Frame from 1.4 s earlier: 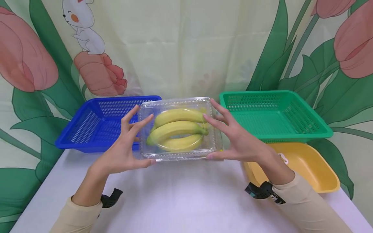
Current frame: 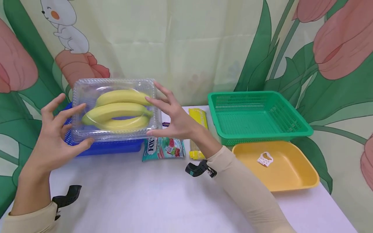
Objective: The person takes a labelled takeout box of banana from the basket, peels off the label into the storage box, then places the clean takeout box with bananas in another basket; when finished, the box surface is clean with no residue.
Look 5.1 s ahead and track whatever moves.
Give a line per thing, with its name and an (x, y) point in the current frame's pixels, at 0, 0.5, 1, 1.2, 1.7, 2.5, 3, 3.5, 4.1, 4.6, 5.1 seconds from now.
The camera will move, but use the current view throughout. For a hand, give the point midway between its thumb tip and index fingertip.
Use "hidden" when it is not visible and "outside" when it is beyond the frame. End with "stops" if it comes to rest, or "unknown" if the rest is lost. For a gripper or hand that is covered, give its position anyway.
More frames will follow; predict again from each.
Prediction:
clear plastic takeout box of bananas: (115, 110) (102, 108) (103, 118) (103, 119) (106, 123) (107, 127) (110, 127) stops
left hand: (86, 125) (69, 120) (71, 124) (72, 127) (76, 127) (82, 129) (86, 132) (87, 135) (91, 136) (89, 135) (90, 132)
right hand: (148, 116) (134, 111) (132, 115) (131, 117) (129, 125) (132, 126) (132, 125) (132, 126) (132, 126) (132, 125) (143, 123)

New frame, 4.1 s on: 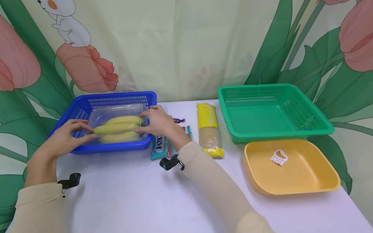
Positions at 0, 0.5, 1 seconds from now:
right hand: (138, 124) (138, 123) (150, 122)

